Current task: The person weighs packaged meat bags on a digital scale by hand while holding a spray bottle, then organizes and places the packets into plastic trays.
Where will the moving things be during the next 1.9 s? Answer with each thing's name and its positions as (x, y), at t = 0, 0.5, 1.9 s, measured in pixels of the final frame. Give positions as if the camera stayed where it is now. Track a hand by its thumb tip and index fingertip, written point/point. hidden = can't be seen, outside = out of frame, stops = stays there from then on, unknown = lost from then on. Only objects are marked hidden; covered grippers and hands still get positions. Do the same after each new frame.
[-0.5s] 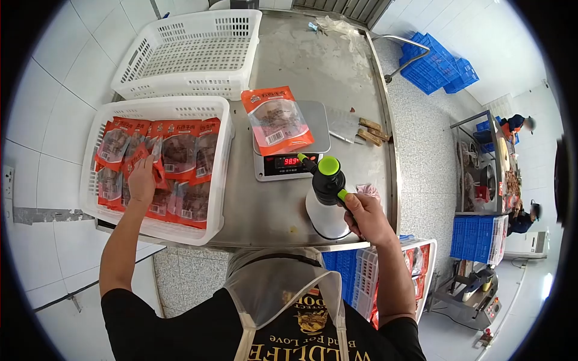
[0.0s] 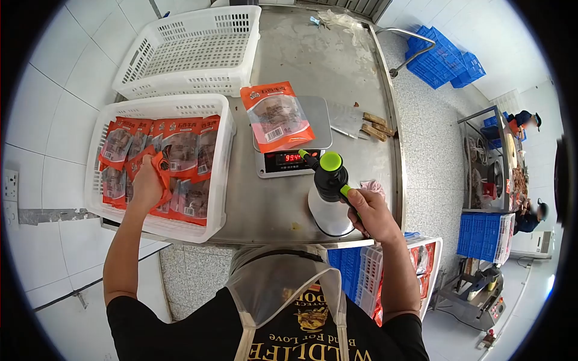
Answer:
orange meat packet: (161, 176) (172, 191) (295, 116)
left hand: (159, 173)/(151, 159) (150, 184)/(153, 182) (293, 124)/(294, 119)

